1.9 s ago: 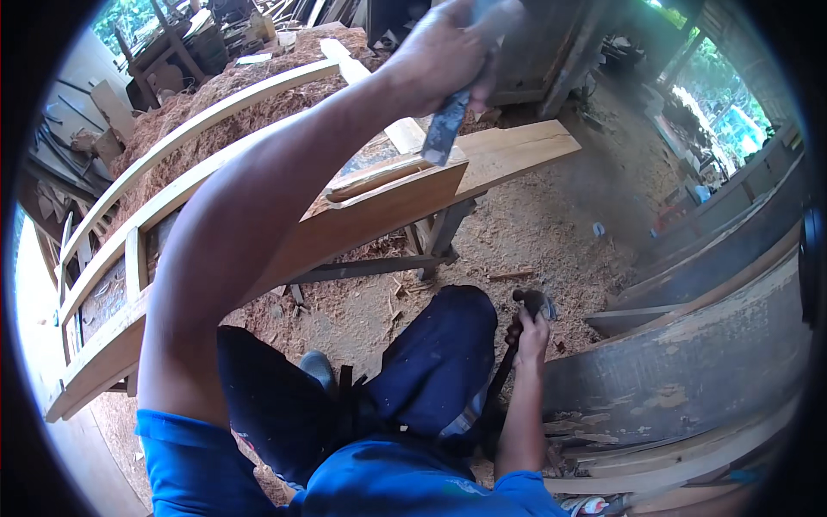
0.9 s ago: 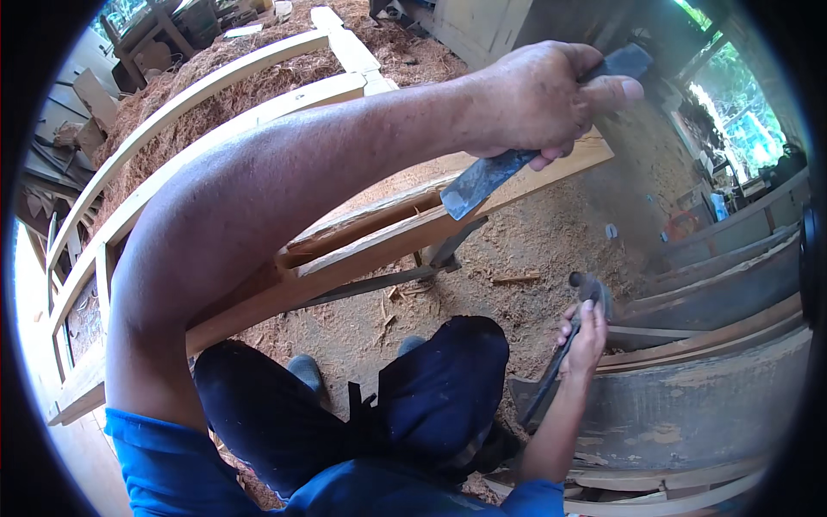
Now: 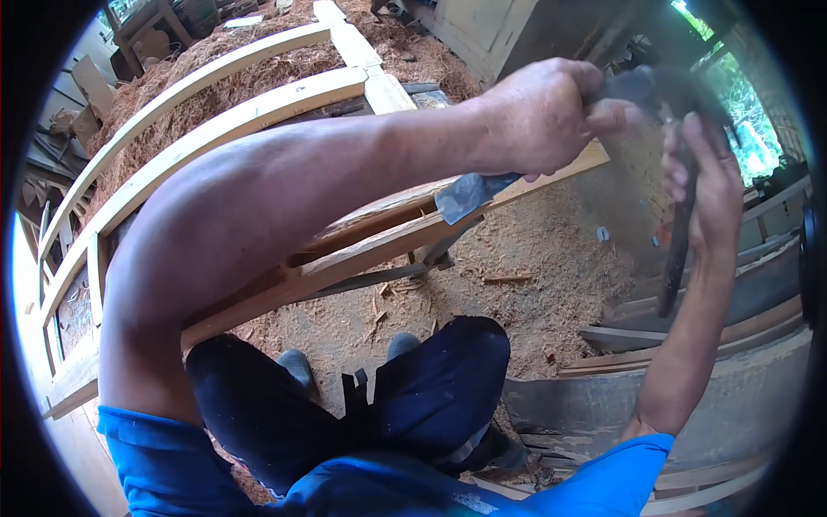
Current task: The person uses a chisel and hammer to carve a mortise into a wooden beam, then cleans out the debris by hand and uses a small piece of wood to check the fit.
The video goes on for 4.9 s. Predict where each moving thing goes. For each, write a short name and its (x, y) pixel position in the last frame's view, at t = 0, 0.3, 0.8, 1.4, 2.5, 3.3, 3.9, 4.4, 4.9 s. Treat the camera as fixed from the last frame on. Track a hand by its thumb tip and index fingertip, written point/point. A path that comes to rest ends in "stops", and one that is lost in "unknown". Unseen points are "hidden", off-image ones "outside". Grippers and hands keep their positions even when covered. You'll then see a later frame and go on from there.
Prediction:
flat steel chisel: (543, 145) (542, 166) (533, 158) (528, 162) (507, 162) (495, 165) (474, 177) (512, 23) (394, 129)
dark claw hammer: (685, 187) (683, 196) (684, 202) (681, 205) (665, 212) (670, 211) (650, 233) (501, 329) hidden
left hand: (651, 124)/(594, 130) (641, 147)/(583, 157) (643, 133)/(579, 144) (643, 145)/(572, 151) (631, 139)/(559, 145) (620, 141)/(549, 149) (594, 159)/(525, 171) (562, 4)/(531, 70) (469, 183)/(451, 127)
right hand: (677, 120)/(662, 118) (682, 130)/(667, 130) (694, 129)/(675, 130) (694, 135)/(674, 137) (674, 141)/(659, 147) (687, 137)/(665, 147) (658, 150)/(634, 134) (480, 300)/(484, 288) (503, 298)/(509, 292)

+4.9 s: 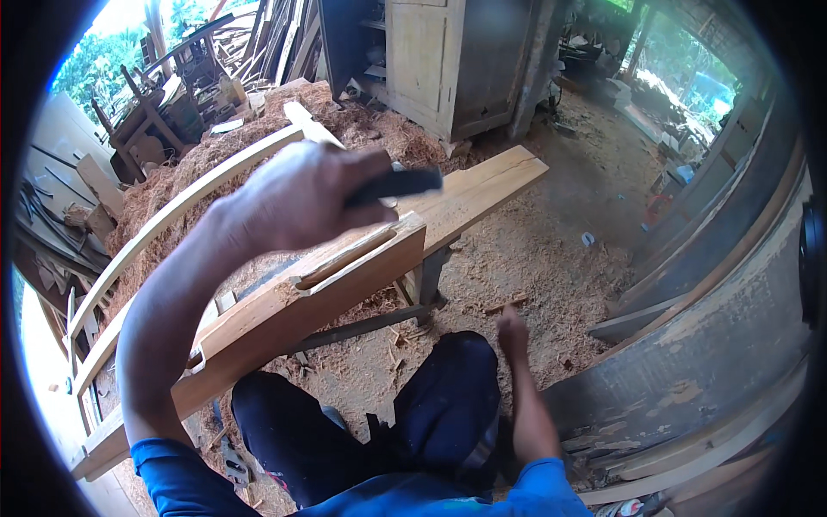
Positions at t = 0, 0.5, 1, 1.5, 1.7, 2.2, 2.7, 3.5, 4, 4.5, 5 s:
flat steel chisel: (368, 189) (446, 324) (501, 291) (487, 275) (495, 335) (487, 363) (470, 266) (473, 232) (466, 226) (470, 225) (476, 220)
wooden beam with mortise slot: (295, 308) (295, 308) (351, 277) (376, 282) (377, 277) (301, 310) (364, 255) (390, 252) (392, 247) stops
left hand: (417, 209)/(401, 180) (450, 415)/(460, 408) (435, 244)/(432, 241) (409, 254)/(412, 257) (420, 259)/(416, 259) (382, 274)/(381, 257) (442, 220)/(419, 211) (460, 227)/(435, 217) stops
right hand: (518, 318)/(524, 312) (462, 304)/(441, 307) (518, 282)/(501, 275) (508, 251)/(490, 248) (520, 294)/(501, 290) (507, 320)/(490, 322) (484, 244)/(466, 245) (474, 221)/(474, 225) (471, 219)/(472, 223) (472, 220)/(476, 222) (475, 212)/(474, 220)

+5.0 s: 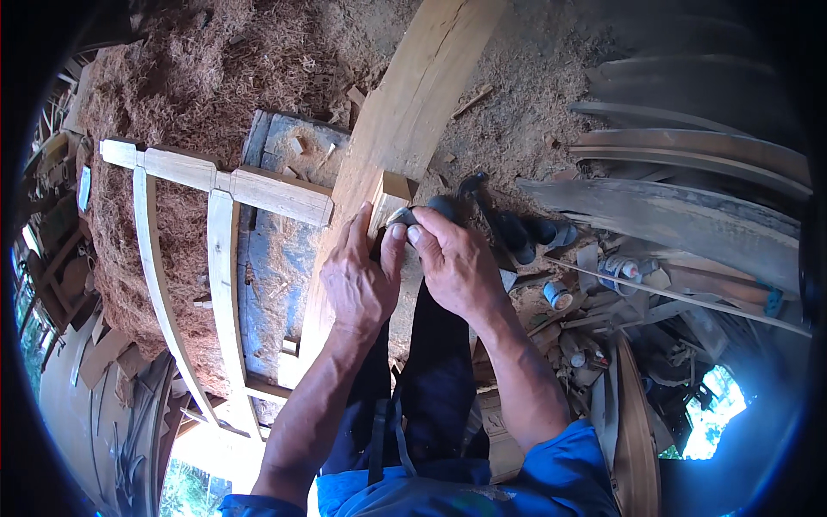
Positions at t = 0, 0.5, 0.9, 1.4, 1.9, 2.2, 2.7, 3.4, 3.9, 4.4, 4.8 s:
flat steel chisel: (419, 230) (425, 234) (425, 237) (425, 234) (425, 230) (423, 229) (413, 231) (422, 223) (411, 213) (414, 254) (417, 252)
left hand: (399, 232)/(363, 208) (409, 232)/(366, 206) (416, 237)/(366, 207) (412, 236)/(365, 209) (406, 231)/(364, 208) (401, 229)/(362, 210) (390, 226)/(359, 211) (397, 225)/(360, 213) (394, 227)/(361, 215) (408, 258)/(357, 222) (412, 259)/(359, 223)
right hand: (414, 228)/(412, 216) (421, 233)/(418, 208) (428, 241)/(420, 211) (424, 237)/(419, 209) (420, 231)/(418, 214) (417, 229)/(416, 215) (408, 228)/(408, 220) (419, 217)/(416, 208) (407, 209)/(420, 215) (414, 259)/(409, 239) (426, 251)/(416, 235)

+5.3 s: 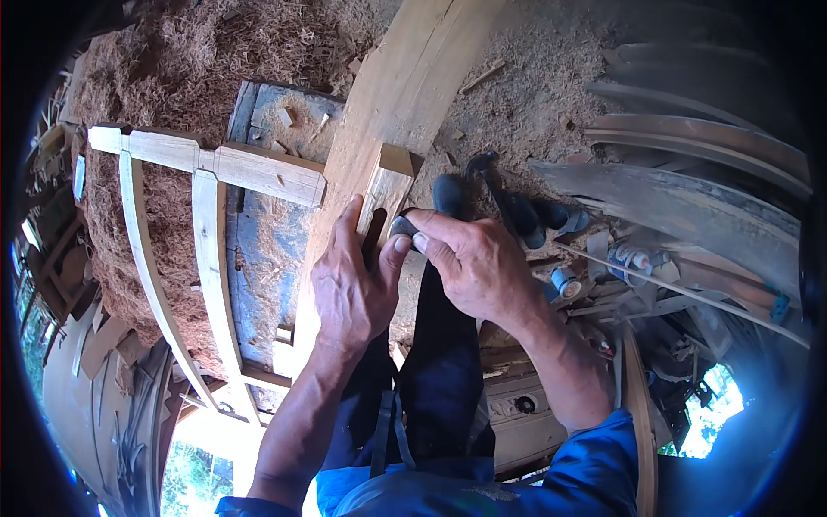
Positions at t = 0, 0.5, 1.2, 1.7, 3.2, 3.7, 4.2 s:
flat steel chisel: (419, 238) (406, 233) (467, 267) (469, 286) (416, 244) (414, 229) (408, 231)
wooden beam with mortise slot: (364, 261) (362, 262) (363, 262) (361, 287) (367, 283) (362, 283) (360, 279)
left hand: (408, 240)/(354, 201) (392, 237)/(358, 199) (396, 189)/(387, 159) (382, 201)/(378, 182) (414, 224)/(387, 152) (410, 208)/(412, 153) (408, 211)/(401, 145)
right hand: (421, 240)/(412, 221) (407, 241)/(403, 229) (458, 233)/(451, 234) (455, 259)/(454, 258) (411, 232)/(414, 227) (407, 212)/(415, 224) (405, 216)/(407, 228)

